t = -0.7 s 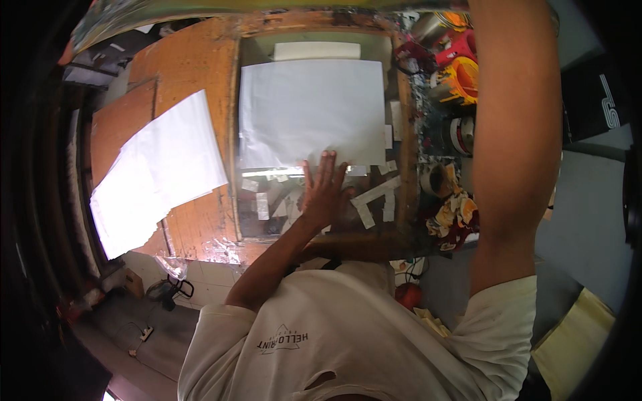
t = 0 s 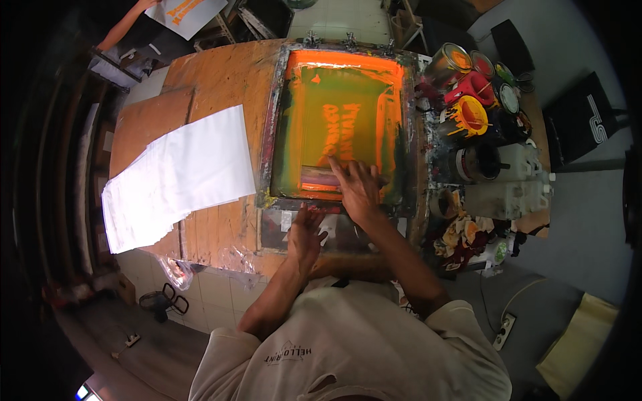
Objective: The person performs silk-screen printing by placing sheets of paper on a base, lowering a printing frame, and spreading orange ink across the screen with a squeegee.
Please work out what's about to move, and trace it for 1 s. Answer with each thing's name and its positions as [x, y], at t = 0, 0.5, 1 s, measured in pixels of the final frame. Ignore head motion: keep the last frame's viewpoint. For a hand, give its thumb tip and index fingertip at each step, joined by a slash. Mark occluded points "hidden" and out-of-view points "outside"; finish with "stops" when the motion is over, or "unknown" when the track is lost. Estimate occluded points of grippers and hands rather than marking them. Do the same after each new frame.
wooden squeegee: [336, 180] [337, 127] [348, 63]
left hand: [301, 205]/[315, 207] [299, 205]/[313, 211] [303, 213]/[312, 219]
right hand: [342, 180]/[334, 157] [344, 130]/[331, 109] [352, 68]/[343, 50]

